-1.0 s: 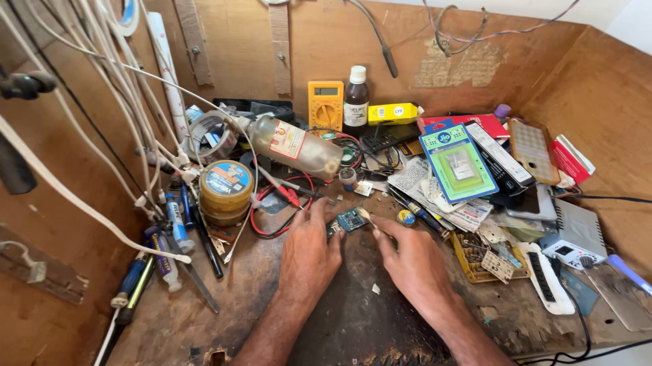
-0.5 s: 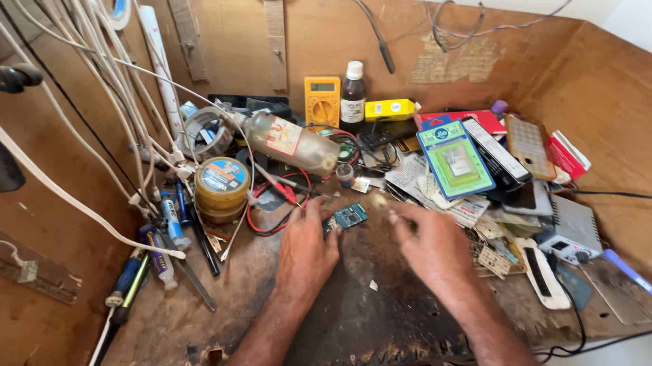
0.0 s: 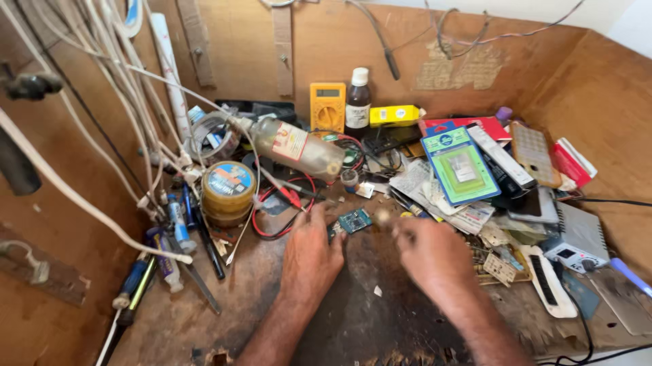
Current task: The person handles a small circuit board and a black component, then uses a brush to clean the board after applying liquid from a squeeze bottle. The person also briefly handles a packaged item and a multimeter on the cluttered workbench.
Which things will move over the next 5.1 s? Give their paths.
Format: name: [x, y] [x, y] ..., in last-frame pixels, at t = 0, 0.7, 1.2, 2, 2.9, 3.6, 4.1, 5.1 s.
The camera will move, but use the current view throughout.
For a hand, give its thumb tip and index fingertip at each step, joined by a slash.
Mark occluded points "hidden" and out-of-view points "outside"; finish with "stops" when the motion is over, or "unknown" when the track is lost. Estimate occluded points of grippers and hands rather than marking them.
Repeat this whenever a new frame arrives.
small cleaning brush with pale bristles: [388, 221] [369, 225] [351, 213] [364, 226] [372, 227] [344, 230] [373, 220] [346, 227]
right hand: [394, 234]/[390, 223] [380, 244]/[376, 232] [363, 237]/[357, 217] [373, 246]/[368, 228] [382, 247]/[378, 235] [357, 245]/[351, 230] [383, 240]/[383, 224] [359, 246]/[352, 231]

